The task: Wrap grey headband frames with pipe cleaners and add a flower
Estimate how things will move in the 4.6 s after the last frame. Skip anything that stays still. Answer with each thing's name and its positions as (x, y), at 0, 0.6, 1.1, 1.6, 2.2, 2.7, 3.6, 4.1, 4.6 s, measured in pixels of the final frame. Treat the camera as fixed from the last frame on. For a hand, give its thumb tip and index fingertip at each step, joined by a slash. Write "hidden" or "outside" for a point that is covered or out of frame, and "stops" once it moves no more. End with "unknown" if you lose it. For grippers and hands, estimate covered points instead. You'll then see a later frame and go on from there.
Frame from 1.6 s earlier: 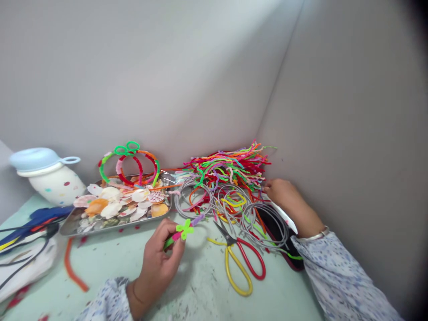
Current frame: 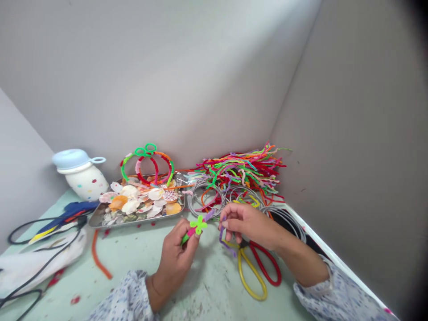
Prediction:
pipe-cleaner-wrapped headband with green flower: (198, 226) (198, 227) (197, 226) (196, 225) (198, 226) (197, 224) (179, 215) (181, 218) (183, 219)
bent purple pipe cleaner: (225, 241) (245, 223) (267, 214) (262, 213) (262, 213) (262, 213) hidden hidden hidden
left hand: (196, 231)/(197, 242) (197, 231)/(197, 242) (194, 230)/(194, 242) (193, 229)/(195, 240) (194, 231)/(193, 242) (191, 228)/(190, 240) (176, 219)/(181, 221) (178, 222)/(182, 228) (179, 224)/(185, 228)
right hand: (222, 225)/(222, 224) (240, 206)/(240, 205) (261, 192)/(258, 190) (270, 187)/(266, 184) (268, 188)/(263, 185) (262, 188)/(259, 187) (228, 198)/(223, 202) (217, 210)/(215, 210) (224, 210)/(220, 213)

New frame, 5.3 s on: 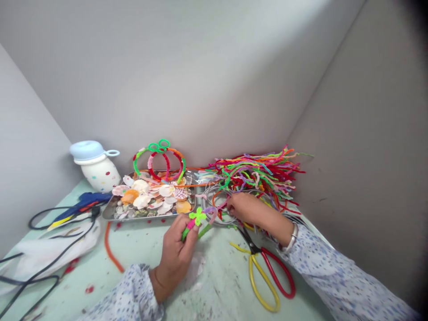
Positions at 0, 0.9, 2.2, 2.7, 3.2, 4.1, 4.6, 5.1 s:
pipe-cleaner-wrapped headband with green flower: (199, 219) (200, 218) (200, 217) (200, 216) (200, 216) (199, 216) (209, 221) (207, 219)
short thin wire piece: hidden hidden hidden hidden hidden (218, 224) (216, 234) (220, 236)
left hand: (195, 226)/(199, 232) (196, 224)/(199, 232) (196, 223)/(199, 230) (196, 224)/(199, 230) (196, 224)/(199, 230) (201, 227)/(206, 232) (217, 237)/(217, 239) (211, 231)/(211, 236)
right hand: (234, 210)/(231, 211) (231, 200)/(229, 201) (230, 195)/(225, 194) (230, 192)/(223, 192) (222, 199)/(225, 202) (225, 227)/(221, 229) (219, 235)/(216, 242) (224, 233)/(222, 240)

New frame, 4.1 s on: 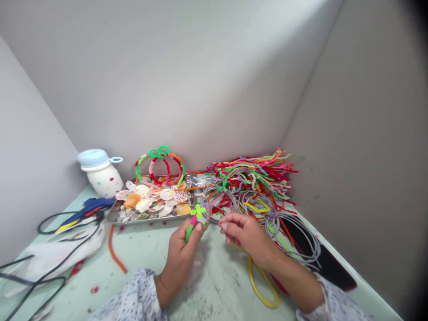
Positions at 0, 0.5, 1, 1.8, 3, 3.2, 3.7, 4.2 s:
pipe-cleaner-wrapped headband with green flower: (198, 215) (208, 219) (205, 217) (209, 220) (206, 219) (209, 221) (212, 222) (212, 222)
short thin wire piece: (216, 222) (215, 231) (218, 233) (217, 234) (216, 234) (216, 236) (214, 234) (226, 221)
left hand: (200, 225)/(205, 230) (215, 234)/(215, 236) (210, 229)/(210, 233) (215, 234)/(212, 236) (211, 232)/(211, 239) (212, 234)/(212, 239) (214, 236)/(216, 239) (210, 237)/(214, 244)
right hand: (223, 224)/(219, 226) (217, 232)/(214, 239) (222, 230)/(220, 237) (222, 236)/(217, 238) (226, 234)/(221, 228) (222, 239)/(217, 238) (222, 240)/(215, 239) (234, 221)/(229, 224)

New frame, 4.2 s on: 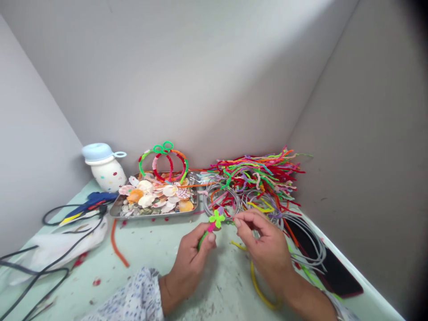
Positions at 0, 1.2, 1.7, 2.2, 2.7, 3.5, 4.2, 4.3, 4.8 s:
pipe-cleaner-wrapped headband with green flower: (216, 220) (221, 226) (222, 227) (221, 226) (221, 227) (222, 228) stops
short thin wire piece: (231, 219) (228, 226) (227, 230) (227, 227) hidden hidden hidden hidden hidden
left hand: (213, 235)/(217, 242) (220, 243)/(225, 251) (221, 245)/(226, 253) (220, 244)/(224, 252) (220, 244)/(225, 252) (220, 245)/(224, 253) (219, 245)/(223, 255) (218, 244)/(222, 254) (216, 241)/(220, 251)
right hand: (238, 220)/(234, 222) (235, 231)/(226, 223) (234, 234)/(225, 229) (236, 234)/(226, 225) (234, 237)/(223, 229) (234, 234)/(227, 229) (233, 236)/(225, 231) stops

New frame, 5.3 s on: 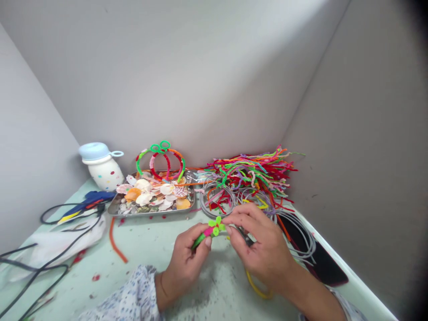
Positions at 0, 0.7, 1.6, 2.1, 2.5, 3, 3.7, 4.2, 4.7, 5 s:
pipe-cleaner-wrapped headband with green flower: (217, 226) (212, 228) (215, 233) (219, 232) (219, 235) (218, 237) (219, 234) stops
left hand: (212, 237)/(214, 244) (205, 215)/(211, 234) (218, 220)/(211, 240) (222, 236)/(222, 245) (221, 239)/(219, 248) (220, 240)/(219, 252) (220, 238)/(219, 249) (220, 242)/(219, 253) (220, 241)/(220, 252) (220, 237)/(216, 248)
right hand: (233, 228)/(223, 223) (233, 222)/(227, 226) (231, 235)/(222, 230) (231, 235)/(225, 237) (231, 241)/(224, 241) (232, 248)/(227, 250) (232, 240)/(228, 243) (234, 245)/(228, 248) (231, 243)/(227, 247) (240, 231)/(232, 228)

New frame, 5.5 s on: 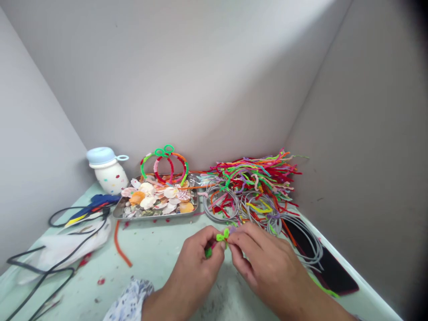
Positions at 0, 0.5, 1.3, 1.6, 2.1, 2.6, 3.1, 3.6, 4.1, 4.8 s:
left hand: (224, 241)/(225, 252) (226, 242)/(226, 253) (226, 245)/(226, 258) (227, 247)/(227, 259) (227, 247)/(227, 260) (227, 244)/(227, 256) (226, 243)/(227, 255) (226, 249)/(227, 261) (229, 251)/(228, 264) (220, 233)/(219, 248)
right hand: (236, 244)/(229, 243) (236, 243)/(231, 243) (235, 248)/(227, 247) (238, 254)/(228, 251) (241, 260)/(229, 246) (239, 258)/(227, 251) (246, 243)/(235, 240) (239, 248)/(233, 249) (238, 250)/(231, 249) (244, 237)/(236, 230)

